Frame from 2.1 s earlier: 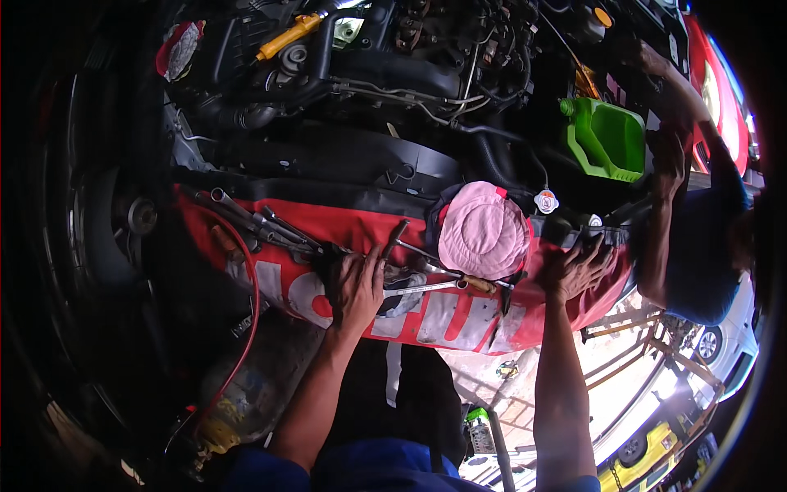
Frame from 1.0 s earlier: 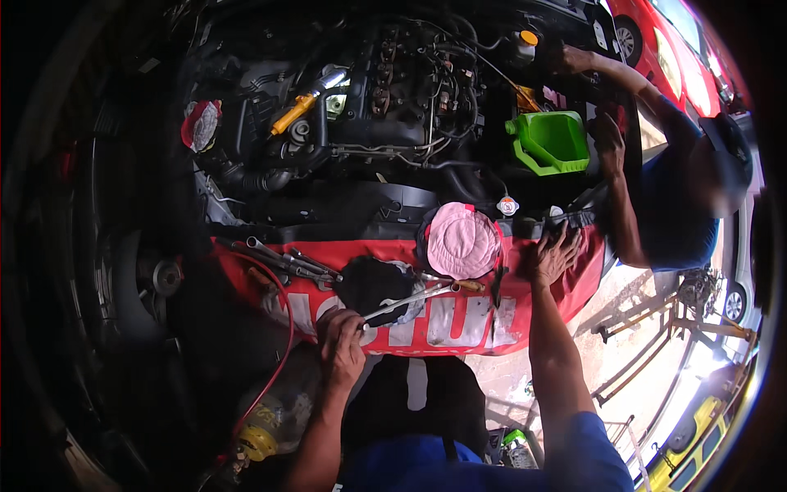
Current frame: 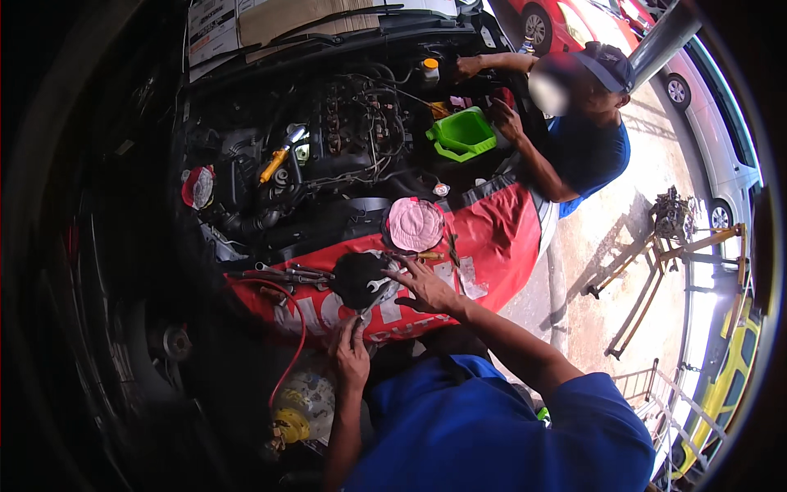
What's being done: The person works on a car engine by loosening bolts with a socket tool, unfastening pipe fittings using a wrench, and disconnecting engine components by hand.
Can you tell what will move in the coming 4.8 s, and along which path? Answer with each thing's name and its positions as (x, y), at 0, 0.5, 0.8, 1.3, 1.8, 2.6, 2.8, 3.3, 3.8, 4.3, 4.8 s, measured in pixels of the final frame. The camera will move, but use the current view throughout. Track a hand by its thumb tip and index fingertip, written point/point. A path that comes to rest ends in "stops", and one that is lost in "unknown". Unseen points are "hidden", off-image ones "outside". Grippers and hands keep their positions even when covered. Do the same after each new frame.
T-handle socket wrench: (376, 305) (476, 298) (495, 314) (480, 302) (449, 259) (454, 259) stops
dark round rag: (359, 278) (365, 269) (362, 268) (360, 254) (355, 294) (415, 237) (388, 254) (422, 264) (550, 189) (487, 171) (484, 213)
left hand: (359, 324)/(356, 317) (375, 273)/(360, 271) (374, 269)/(359, 265) (355, 257)/(349, 257) (340, 299)/(342, 292) (311, 245)/(365, 215) (350, 255)/(375, 235) (411, 286)/(423, 276) (377, 301)/(380, 298) (368, 301)/(373, 301) (371, 299)/(383, 299)
right hand: (401, 295)/(385, 268) (466, 300)/(467, 300) (489, 316)/(489, 316) (480, 307)/(478, 306) (400, 279)/(399, 254) (436, 201)/(402, 208) (380, 245)/(383, 219) (425, 228)/(407, 238) (565, 163)/(548, 156) (517, 192)/(521, 170) (482, 220)/(484, 210)

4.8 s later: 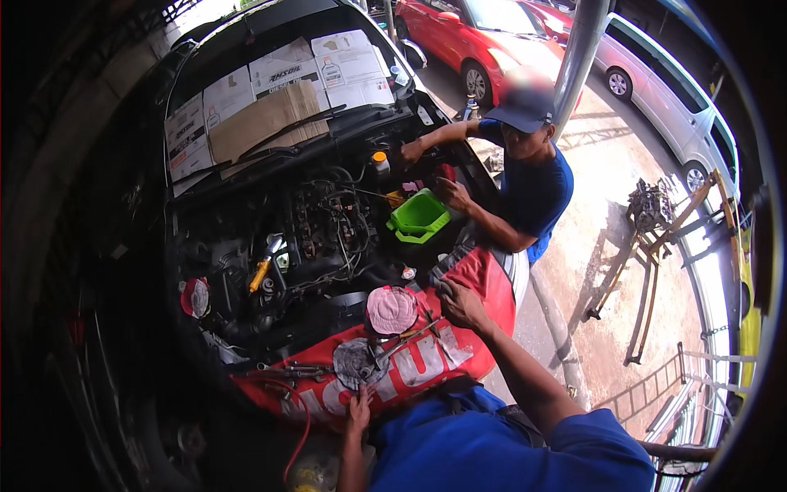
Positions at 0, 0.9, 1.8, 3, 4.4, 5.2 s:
dark round rag: (440, 287) (451, 293) (361, 360) (333, 392) (356, 361) (341, 360)
grey round rag: (359, 363) (359, 363) (359, 363) (359, 363) (359, 363) (336, 342)
left hand: (360, 383)/(373, 381) (358, 381)/(370, 379) (364, 403)/(379, 399) (365, 395)/(376, 393) (356, 439)/(365, 440) (359, 367)/(354, 367)
right hand: (440, 293)/(441, 283) (449, 296)/(449, 287) (322, 400)/(299, 390) (342, 402)/(323, 389) (369, 377)/(355, 354) (395, 357)/(386, 345)

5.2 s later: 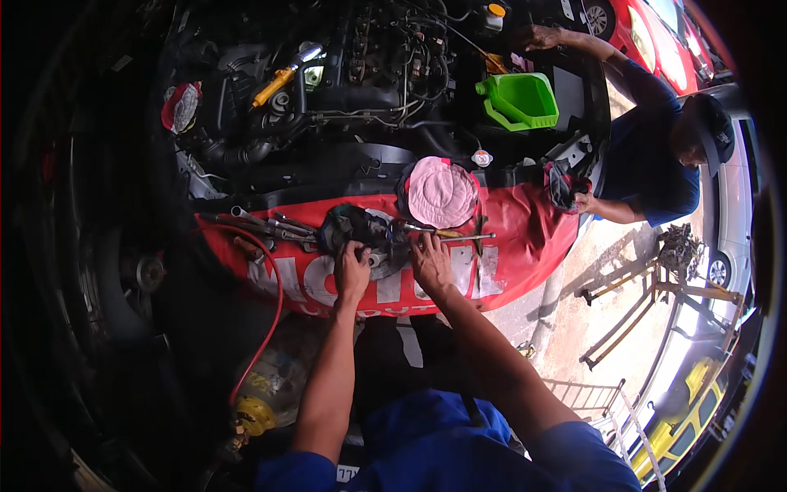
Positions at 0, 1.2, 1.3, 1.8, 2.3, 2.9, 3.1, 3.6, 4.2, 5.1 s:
dark round rag: (348, 230) (342, 225) (345, 218) (369, 213) stops
grey round rag: (381, 246) (345, 220) (354, 217) hidden hidden hidden hidden hidden hidden hidden
left hand: (368, 247)/(360, 245) (345, 248)/(330, 240) (354, 246)/(336, 235) (385, 332)/(378, 318) (375, 342)/(366, 334) (346, 413)/(340, 415) (346, 411)/(342, 413) (375, 423)/(368, 420) (362, 411)/(354, 410) (365, 305)/(364, 312)
right hand: (418, 252)/(413, 233) (476, 253)/(472, 232) (478, 257)/(475, 231) (507, 254)/(520, 233) (497, 240)/(515, 221) (525, 244)/(544, 222) (523, 244)/(542, 222) unknown

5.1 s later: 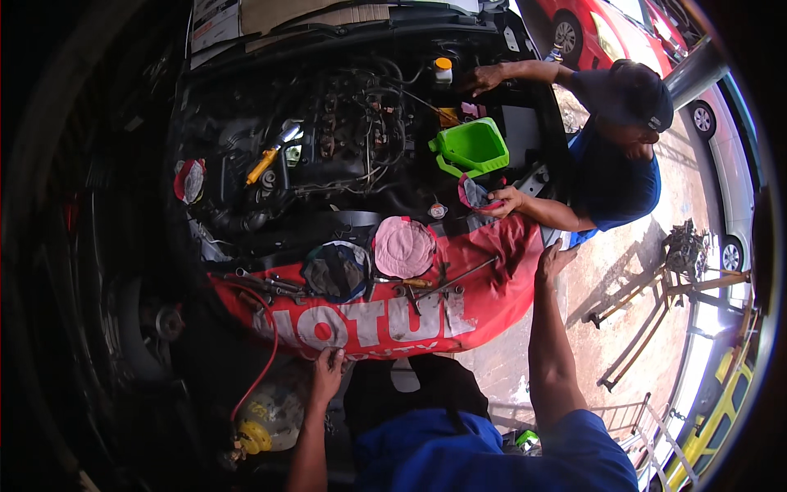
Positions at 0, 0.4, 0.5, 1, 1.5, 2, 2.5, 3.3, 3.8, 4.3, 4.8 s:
dark round rag: (336, 271) (349, 263) (348, 263) (345, 267) (345, 268) (351, 269) (349, 252) stops
pink round rag: (403, 247) (403, 247) (403, 247) (403, 247) (403, 247) (403, 247) (421, 243) (340, 251) stops
left hand: (346, 345)/(347, 351) (362, 287)/(346, 272) (355, 276)/(328, 251) (350, 277)/(321, 247) (357, 275)/(328, 244) (353, 262)/(343, 246) (409, 242)/(387, 235) (304, 365)/(278, 347) (305, 299)/(295, 286) (362, 256)/(346, 244) (357, 245)/(350, 246)
right hand: (565, 237)/(586, 244) (532, 245)/(553, 245) (539, 243)/(558, 246) (621, 211)/(636, 207) (530, 233)/(556, 233) (532, 234)/(557, 235) unknown

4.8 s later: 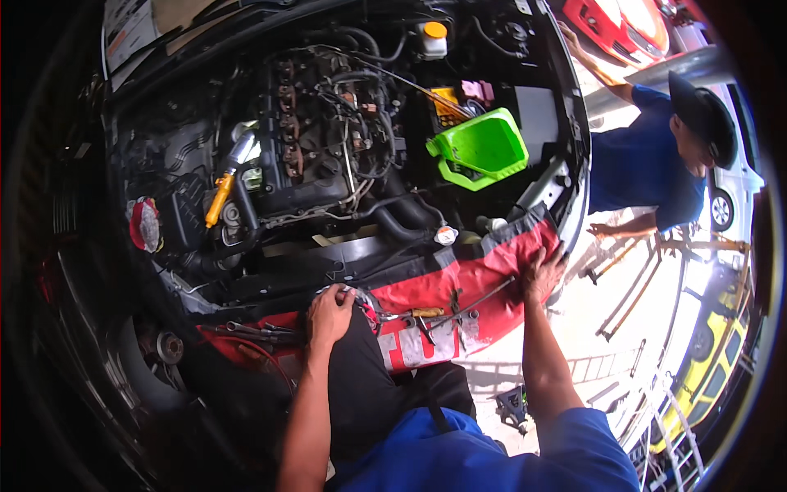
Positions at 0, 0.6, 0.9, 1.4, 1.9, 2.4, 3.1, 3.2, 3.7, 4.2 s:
T-handle socket wrench: (471, 306) (479, 303) (476, 302) (384, 305) (290, 133) (273, 66) (277, 64) (274, 62) (283, 63) (267, 63)
left hand: (354, 290)/(345, 287) (355, 292)/(348, 286) (388, 303)/(385, 295) (367, 315)/(374, 304) (224, 155)/(238, 152) (247, 56)/(247, 57) (251, 45)/(252, 43) (253, 45)/(255, 37) (263, 31)/(258, 34) (244, 45)/(233, 34)
right hand: (544, 247)/(565, 243) (459, 318)/(454, 304) (464, 318)/(456, 309) (416, 297)/(406, 273) (547, 182)/(573, 172) (545, 184)/(567, 168) unknown

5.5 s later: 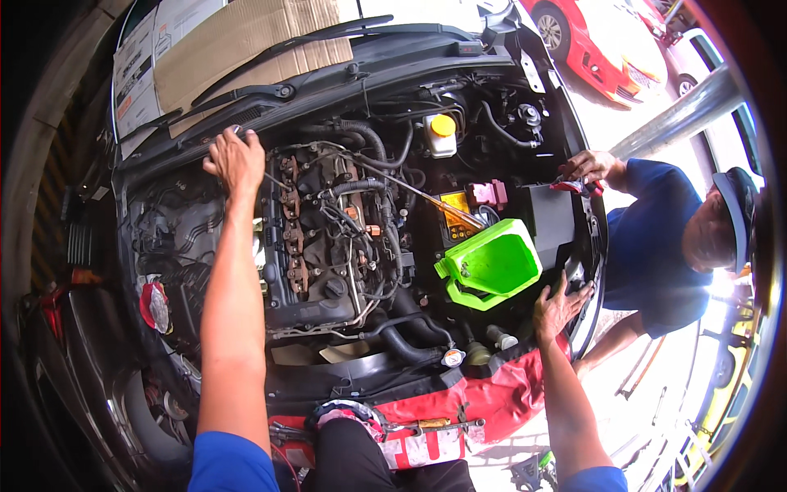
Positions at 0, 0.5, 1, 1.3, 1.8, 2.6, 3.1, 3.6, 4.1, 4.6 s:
T-handle socket wrench: (263, 175) (249, 175) (247, 202) (258, 202) (258, 200) (272, 198) (260, 197) (275, 202) (277, 203) (237, 172)
left hand: (248, 131)/(232, 128) (218, 148)/(223, 144) (215, 180)/(218, 177) (225, 179)/(226, 174) (226, 166)/(222, 169) (240, 148)/(246, 162) (233, 163)/(227, 166) (252, 173)/(228, 152) (255, 148)/(248, 164) (207, 159)/(219, 143)

